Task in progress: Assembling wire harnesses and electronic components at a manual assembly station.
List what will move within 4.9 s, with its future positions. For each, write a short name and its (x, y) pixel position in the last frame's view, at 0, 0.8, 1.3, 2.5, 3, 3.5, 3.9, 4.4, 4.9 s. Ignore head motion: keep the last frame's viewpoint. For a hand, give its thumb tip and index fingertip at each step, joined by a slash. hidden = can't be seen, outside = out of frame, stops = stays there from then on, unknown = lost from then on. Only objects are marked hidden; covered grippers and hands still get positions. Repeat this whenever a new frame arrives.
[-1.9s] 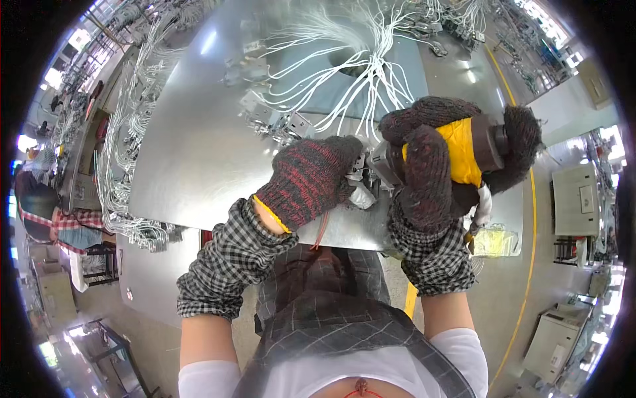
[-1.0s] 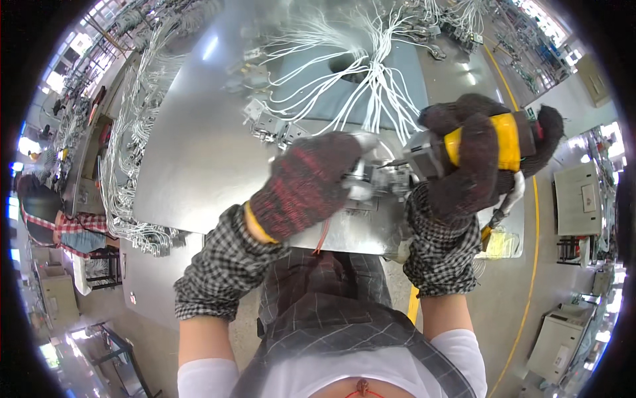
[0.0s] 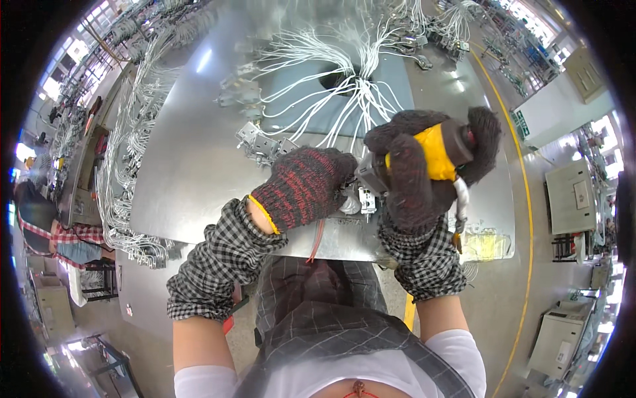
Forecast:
yellow-taped electric screwdriver: (429, 154) (420, 161) (427, 154) (475, 141) (442, 135) (428, 154) (434, 159) (427, 134) (453, 145)
metal thermostat with white lead: hidden hidden (318, 172) (331, 179) (341, 179) (345, 183) stops
metal thermostat with white lead: hidden hidden hidden hidden hidden hidden (308, 173) (319, 180) (335, 180)
left hand: (343, 198)/(347, 171) (312, 189)/(315, 183) (305, 186)/(317, 159) (339, 205)/(338, 166) (351, 204)/(344, 163) (348, 208)/(346, 158) (303, 181)/(308, 148) (335, 199)/(330, 159) (359, 207)/(351, 160)
right hand: (396, 143)/(477, 105) (376, 151)/(458, 116) (394, 144)/(466, 112) (488, 125)/(527, 112) (417, 119)/(484, 85) (391, 145)/(476, 106) (402, 139)/(490, 108) (413, 124)/(481, 85) (443, 128)/(508, 106)

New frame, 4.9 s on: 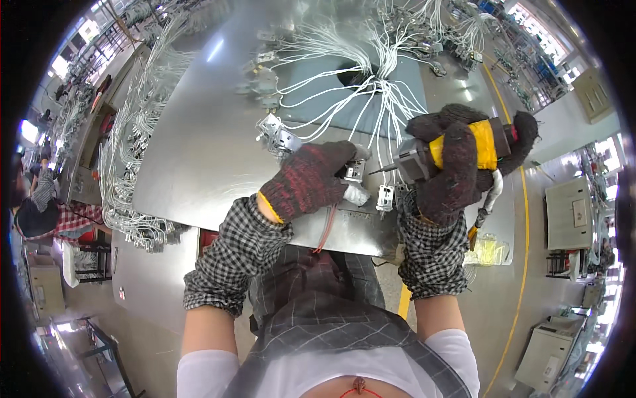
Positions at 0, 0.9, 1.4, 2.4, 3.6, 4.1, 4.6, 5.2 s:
yellow-taped electric screwdriver: (467, 147) (446, 146) (479, 141) (448, 157) (442, 154) (462, 158) (455, 157) (449, 156)
metal thermostat with white lead: (272, 127) (282, 142) (369, 171) (356, 177) hidden hidden hidden hidden
metal thermostat with white lead: hidden hidden hidden (314, 166) (352, 171) (361, 170) (361, 173) (385, 190)
left hand: (370, 201)/(364, 156) (287, 153)/(272, 106) (374, 194)/(379, 149) (324, 138)/(320, 98) (362, 207)/(361, 155) (369, 206)/(371, 159) (363, 214)/(364, 159) (315, 168)/(322, 141)
right hand: (461, 130)/(519, 116) (418, 129)/(498, 101) (488, 125)/(518, 103) (432, 150)/(484, 116) (417, 138)/(493, 114) (449, 138)/(521, 125) (432, 146)/(514, 123) (423, 138)/(508, 113)

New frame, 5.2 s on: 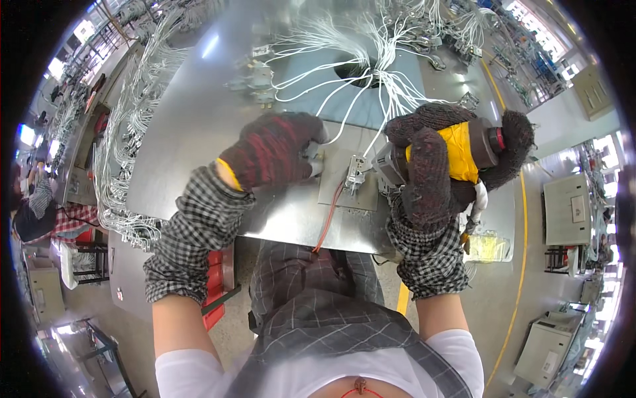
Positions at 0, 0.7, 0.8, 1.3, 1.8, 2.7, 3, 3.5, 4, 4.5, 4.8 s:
yellow-taped electric screwdriver: (452, 152) (488, 148) (474, 144) (441, 145) (451, 146) (465, 144) (451, 142) (442, 145) (448, 146) (438, 135) (456, 148)
metal thermostat with white lead: (312, 152) (359, 160) (345, 165) (352, 172) (352, 172) (352, 172) (352, 172) hidden hidden hidden hidden
metal thermostat with white lead: hidden (280, 135) (280, 135) (294, 147) (306, 158) (355, 164) (354, 170) (350, 174) stops
metal thermostat with white lead: hidden hidden hidden hidden hidden hidden hidden hidden (305, 149) (326, 148) (341, 147)
left hand: (312, 164)/(319, 136) (374, 189)/(368, 140) (358, 191)/(353, 152) (317, 161)/(310, 112) (303, 171)/(309, 132) (364, 191)/(360, 150) (353, 192)/(356, 156) (299, 109)/(293, 89) (293, 151)/(309, 130) (313, 174)/(316, 140) (350, 160)/(350, 146)
right hand: (426, 133)/(513, 109) (489, 120)/(548, 118) (470, 133)/(535, 116) (401, 130)/(489, 106) (427, 127)/(506, 102) (454, 127)/(521, 111) (431, 129)/(507, 103) (414, 136)/(464, 122) (413, 132)/(484, 102) (407, 120)/(472, 90) (442, 127)/(489, 107)

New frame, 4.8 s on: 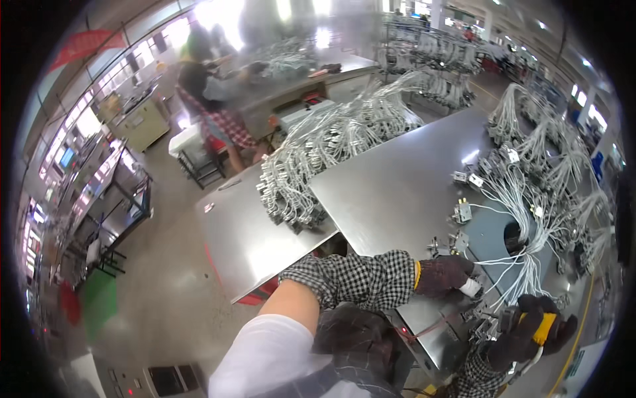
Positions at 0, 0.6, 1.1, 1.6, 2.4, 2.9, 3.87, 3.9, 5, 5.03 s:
yellow-taped electric screwdriver: (538, 327) (561, 340) (544, 328) (537, 318) (535, 322) (533, 325) (541, 321) stops
metal thermostat with white lead: (477, 284) (477, 293) (477, 302) (475, 306) (475, 306) (475, 306) hidden hidden hidden hidden
metal thermostat with white lead: (459, 242) (459, 242) (459, 242) (459, 242) (460, 257) (461, 267) (470, 283) (466, 291) hidden hidden
left hand: (476, 296)/(479, 286) (478, 326)/(501, 300) (463, 318)/(482, 294) (465, 314)/(485, 287) (466, 265)/(483, 244) (442, 286)/(453, 267) (469, 293)/(479, 278) (468, 303)/(480, 280) (470, 322)/(483, 295) (469, 322)/(483, 295)
right hand: (540, 309)/(570, 311) (557, 332)/(574, 313) (546, 313)/(581, 320) (524, 299)/(573, 307) (529, 307)/(570, 310) (533, 311)/(560, 311) (543, 303)/(574, 305) (544, 303)/(574, 305) (551, 308)/(573, 310) (551, 308)/(573, 310)

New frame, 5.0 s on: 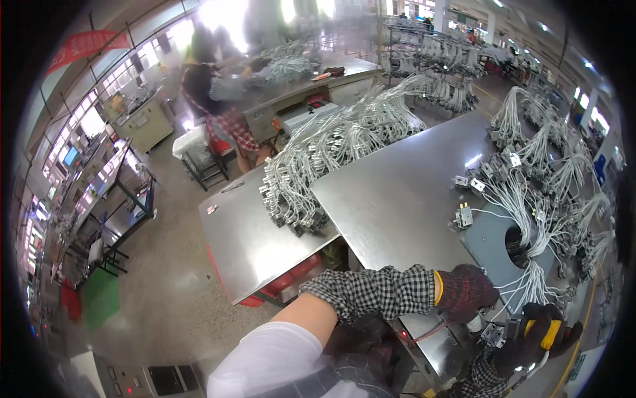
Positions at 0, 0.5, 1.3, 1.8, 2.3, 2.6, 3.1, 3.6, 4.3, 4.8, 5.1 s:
yellow-taped electric screwdriver: (544, 332) (547, 332) (545, 333) (530, 332) (535, 329) (535, 332) (550, 337) (543, 335) (536, 328) (534, 326) (558, 358)
metal thermostat with white lead: hidden hidden (481, 275) (477, 277) (473, 279) (464, 295) (477, 300) (472, 303) (466, 307) (466, 307) (474, 330)
left hand: (469, 329)/(483, 302) (468, 332)/(483, 305) (469, 333)/(484, 305) (482, 294)/(498, 266) (468, 296)/(484, 275) (452, 312)/(477, 291) (467, 323)/(490, 294) (467, 327)/(484, 303) (462, 330)/(476, 300) (456, 330)/(486, 294) (470, 345)/(491, 319)
right hand: (550, 317)/(573, 319) (551, 317)/(573, 317) (545, 315)/(580, 323) (530, 320)/(556, 322) (532, 313)/(568, 318) (548, 331)/(557, 302) (556, 319)/(575, 326) (548, 318)/(577, 329) (533, 311)/(570, 314) (525, 306)/(571, 312) unknown

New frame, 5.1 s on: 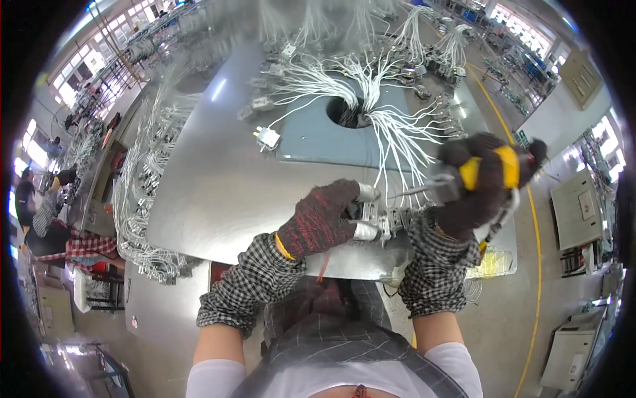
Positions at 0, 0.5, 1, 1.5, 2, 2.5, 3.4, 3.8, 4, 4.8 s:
yellow-taped electric screwdriver: (482, 171) (524, 208) (540, 242) (551, 251) (512, 178) (503, 162) (436, 175) (432, 169) (431, 170) (436, 141)
bundle of white wires with metal thermostats: (399, 134) (410, 148) (446, 149) (382, 140) (137, 336) (148, 256) hidden hidden hidden hidden
bundle of white wires with metal thermostats: (316, 84) (316, 84) (316, 84) (316, 84) (316, 84) (316, 84) (282, 80) (263, 116) (263, 109) (263, 109)
metal thermostat with white lead: (372, 212) (346, 217) hidden hidden hidden hidden hidden hidden hidden hidden
metal thermostat with white lead: hidden hidden hidden hidden hidden hidden hidden (305, 201) (305, 201) (317, 211)
left hand: (371, 234)/(369, 194) (386, 108)/(388, 111) (465, 113)/(449, 114) (337, 107)/(347, 81) (81, 322)/(80, 305) (113, 242)/(111, 237) (321, 105)/(325, 93) (347, 124)/(338, 108) (367, 125)/(353, 111) (323, 216)/(323, 192)
right hand: (489, 164)/(532, 145) (549, 211)/(562, 182) (570, 250)/(576, 227) (572, 261)/(569, 247) (529, 171)/(527, 172) (518, 158)/(503, 131) (452, 155)/(448, 130) (447, 150)/(443, 124) (449, 147)/(445, 123) (434, 125)/(452, 96)

